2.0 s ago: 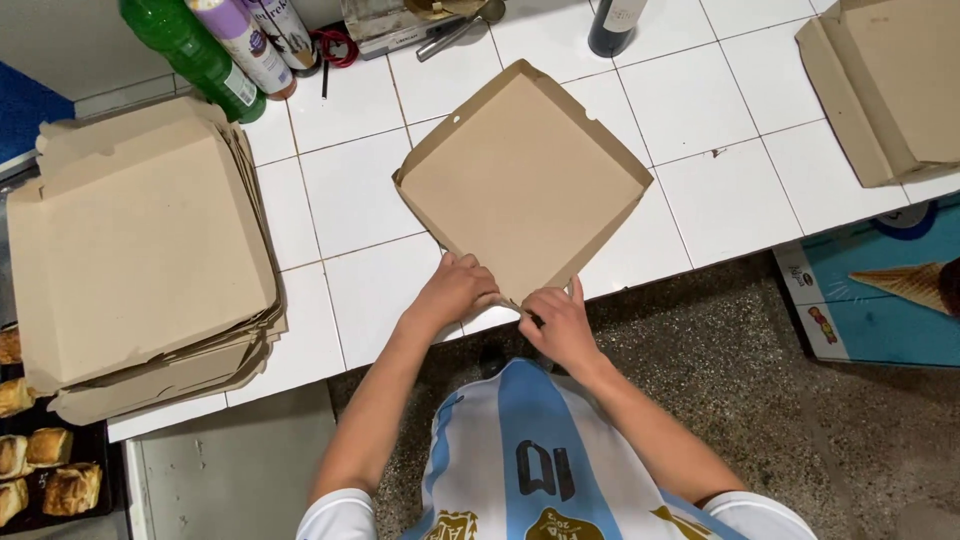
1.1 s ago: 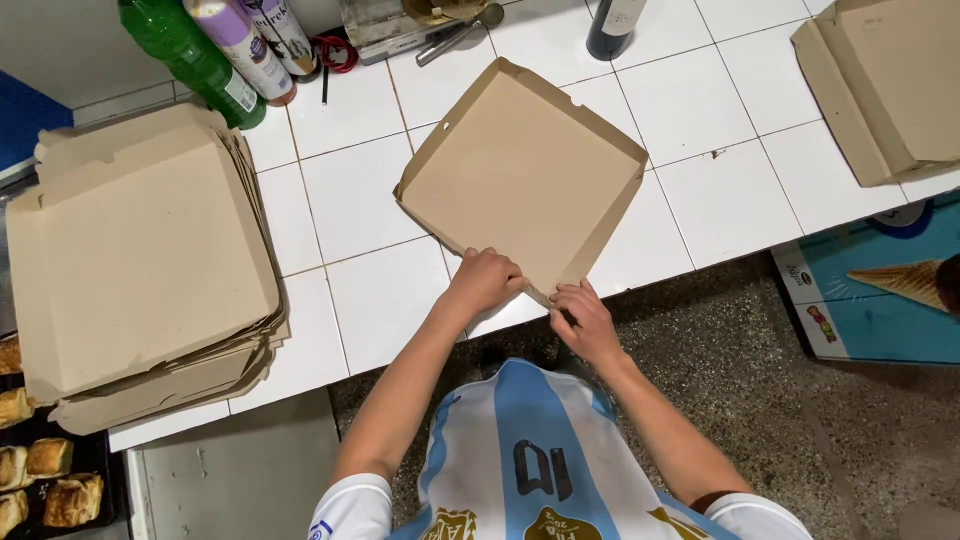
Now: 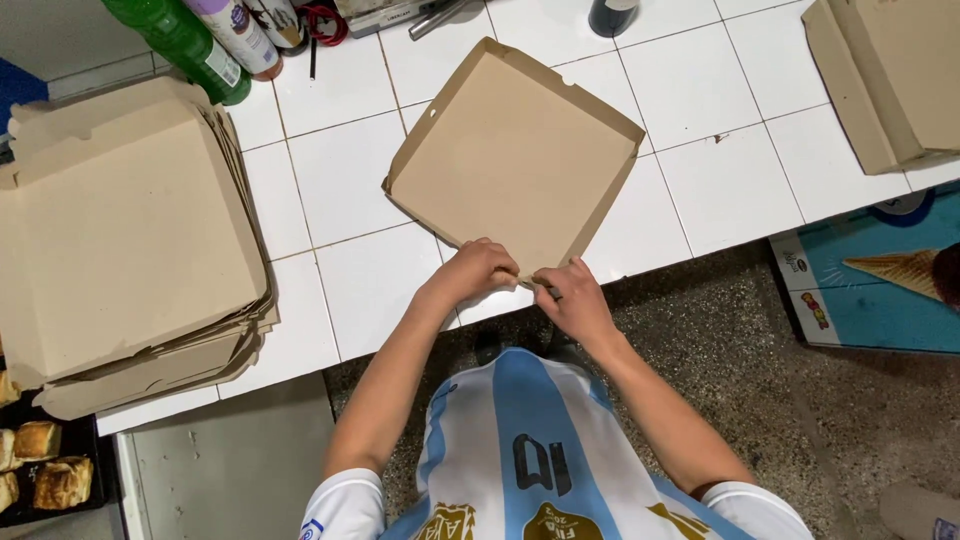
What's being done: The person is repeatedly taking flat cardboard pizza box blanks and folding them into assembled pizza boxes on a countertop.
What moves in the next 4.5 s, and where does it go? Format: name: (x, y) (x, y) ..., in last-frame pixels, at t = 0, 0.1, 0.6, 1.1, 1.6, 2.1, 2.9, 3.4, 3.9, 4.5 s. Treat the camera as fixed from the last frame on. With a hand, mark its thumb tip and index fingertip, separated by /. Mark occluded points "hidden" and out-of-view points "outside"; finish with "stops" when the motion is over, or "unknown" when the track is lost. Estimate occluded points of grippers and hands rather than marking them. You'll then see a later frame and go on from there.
brown cardboard pizza box lid: (514, 165) (515, 164) (511, 168) (511, 170) (514, 172) (524, 185) (703, 222) (945, 134) outside outside
left hand: (520, 282)/(518, 277) (519, 282)/(518, 279) (516, 287)/(530, 279) (504, 293)/(520, 279) (471, 255)/(461, 230) (424, 222)/(398, 207) (605, 284)/(586, 265) (786, 200)/(786, 176) outside (933, 24)/(913, 4)
right hand: (536, 288)/(533, 276) (533, 290)/(531, 278) (529, 293)/(527, 284) (531, 301)/(530, 288) (551, 293)/(569, 261) (571, 277)/(612, 248) (793, 314)/(802, 289) outside outside outside

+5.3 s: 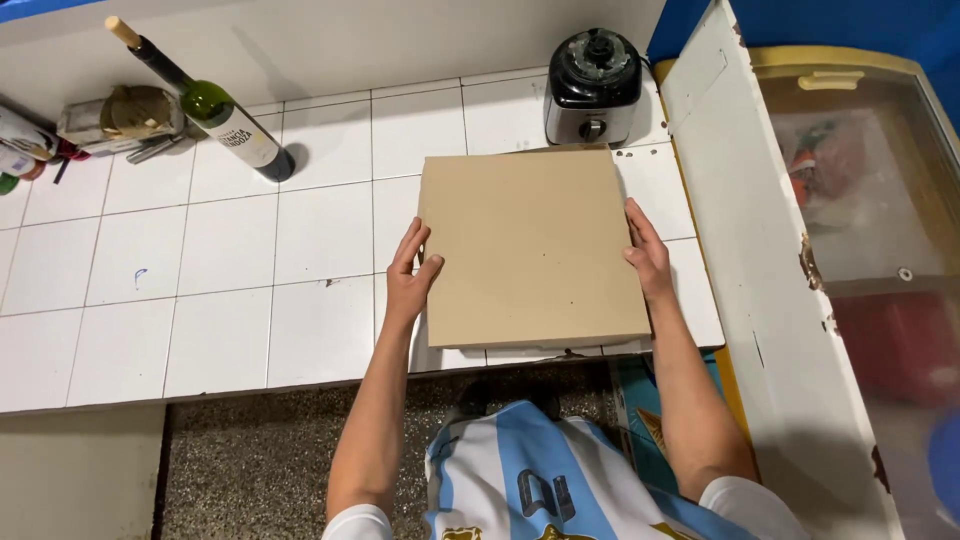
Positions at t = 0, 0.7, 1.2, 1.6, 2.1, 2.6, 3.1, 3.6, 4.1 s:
left hand: (441, 260)/(426, 229) (442, 249)/(429, 218) (443, 260)/(433, 230) (448, 262)/(436, 228) (449, 255)/(432, 226) (442, 175)/(439, 183) (442, 164)/(439, 164) (437, 162)/(440, 162) (432, 164)/(441, 164)
right hand: (624, 251)/(629, 207) (624, 238)/(634, 199) (626, 255)/(637, 214) (634, 249)/(649, 212) (626, 244)/(630, 216) (600, 166)/(604, 170) (602, 161)/(610, 163) (588, 164)/(593, 150) (597, 167)/(597, 145)

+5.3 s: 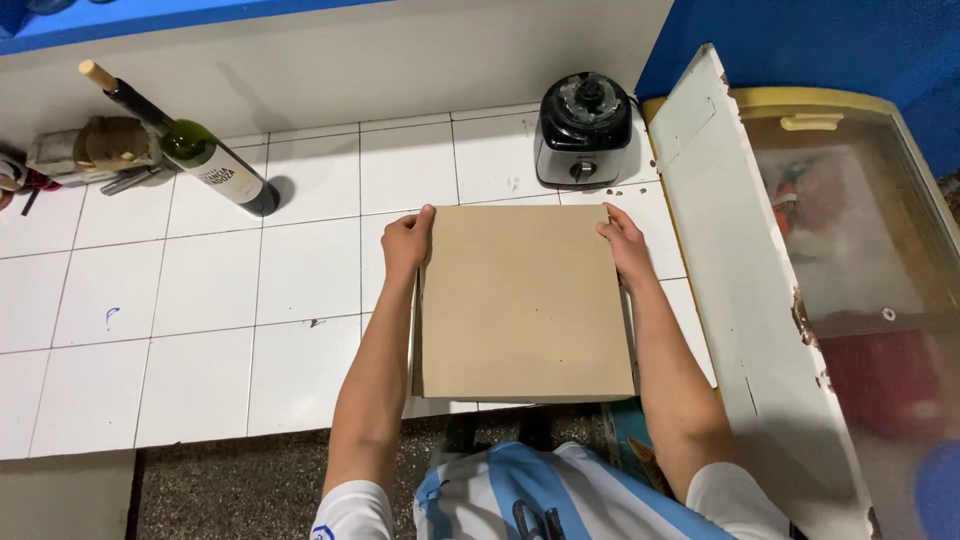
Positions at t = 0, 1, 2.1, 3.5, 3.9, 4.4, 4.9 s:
brown cardboard pizza box lid: (523, 301) (523, 301) (526, 301) (507, 287) (502, 287) (489, 284) (480, 283)
left hand: (431, 208)/(430, 221) (439, 219)/(429, 207) (433, 349)/(421, 328) (454, 392)/(406, 335) (427, 377)/(386, 329) (442, 350)/(407, 318) (435, 349)/(403, 318)
right hand: (599, 230)/(605, 206) (596, 233)/(604, 208) (622, 356)/(632, 319) (572, 388)/(605, 336) (605, 385)/(623, 350) (603, 388)/(612, 374) (599, 392)/(614, 382)

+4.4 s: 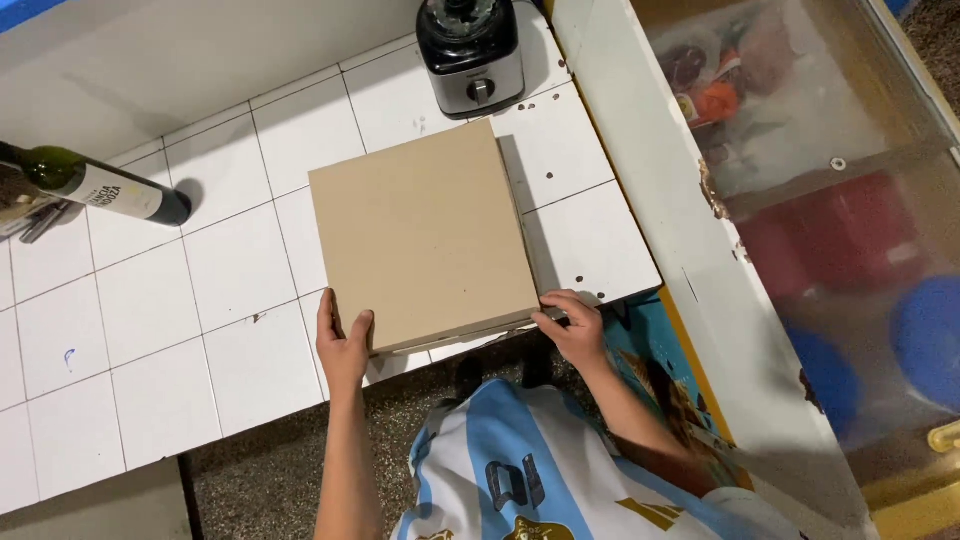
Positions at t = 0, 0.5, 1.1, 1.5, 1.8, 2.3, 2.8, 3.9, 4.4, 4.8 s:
brown cardboard pizza box lid: (425, 235) (427, 234) (427, 233) (427, 235) (431, 234) (428, 232) (424, 231) (407, 249) stops
left hand: (369, 314)/(327, 290) (363, 314)/(324, 292) (365, 313)/(325, 291) (364, 313)/(326, 291) (367, 313)/(329, 289) (367, 312)/(329, 289) (372, 312)/(330, 288) (296, 396)/(287, 369) outside/(266, 527) outside
right hand: (535, 312)/(542, 295) (529, 316)/(542, 303) (537, 312)/(542, 298) (534, 317)/(542, 303) (537, 316)/(550, 311) (539, 311)/(559, 310) (539, 305)/(545, 292) (541, 364)/(552, 385) (422, 438)/(425, 437) (184, 528)/(196, 531)

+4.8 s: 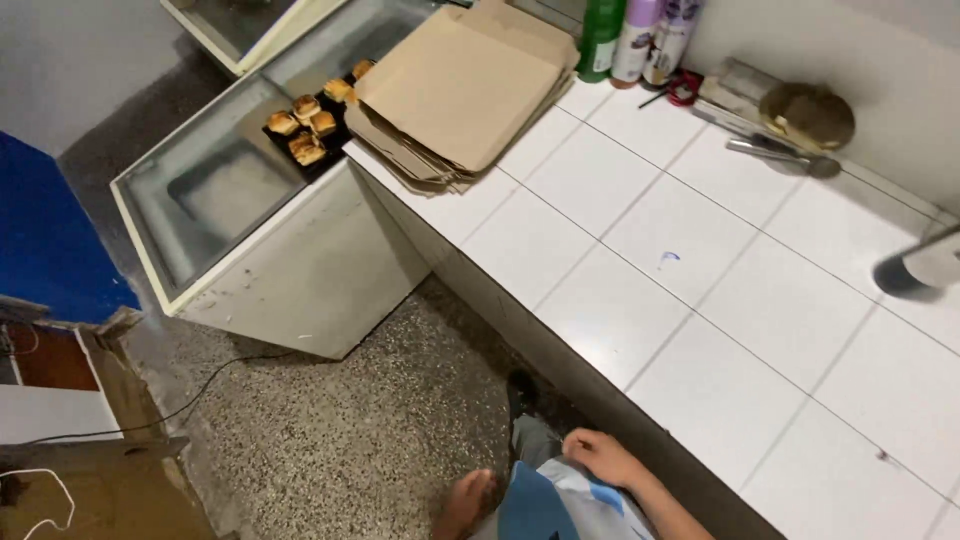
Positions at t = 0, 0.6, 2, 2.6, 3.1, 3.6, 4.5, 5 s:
brown cardboard pizza box blank: (458, 87) (458, 87) (454, 65) (573, 217) (685, 320) (724, 309) stops
left hand: (489, 463)/(495, 478) (396, 201)/(405, 209) (368, 45)/(376, 46) (479, 193)/(487, 181) (576, 277)/(595, 254) (678, 379)/(693, 366) (739, 446)/(742, 441) (732, 443)/(741, 434)
right hand: (566, 444)/(566, 454) (492, 213)/(493, 213) (501, 141)/(518, 136) (598, 337)/(644, 321) (694, 475)/(742, 446) (736, 458)/(746, 451) (759, 460)/(771, 459) (744, 455)/(758, 441)

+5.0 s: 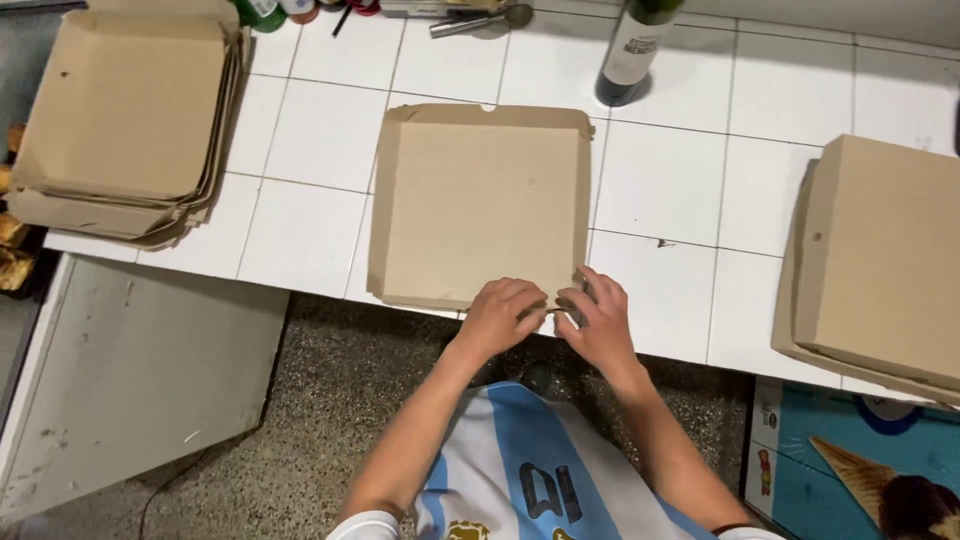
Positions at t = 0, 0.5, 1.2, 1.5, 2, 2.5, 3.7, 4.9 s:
brown cardboard pizza box blank: (483, 207) (480, 204) (481, 202) (487, 203) (488, 197) (482, 204) (507, 224) (489, 209)
left hand: (540, 313)/(544, 301) (367, 295)/(385, 277) (412, 293)/(409, 287) (430, 296)/(429, 291) (431, 296)/(437, 292) (426, 285)/(428, 280) (435, 297)/(428, 286) (436, 308)/(442, 297)
right hand: (556, 315)/(560, 297) (530, 306)/(525, 305) (422, 319)/(424, 317) (427, 312)/(428, 303) (429, 313)/(429, 292) (454, 331)/(455, 310) (446, 332)/(447, 328) (471, 337)/(469, 324)

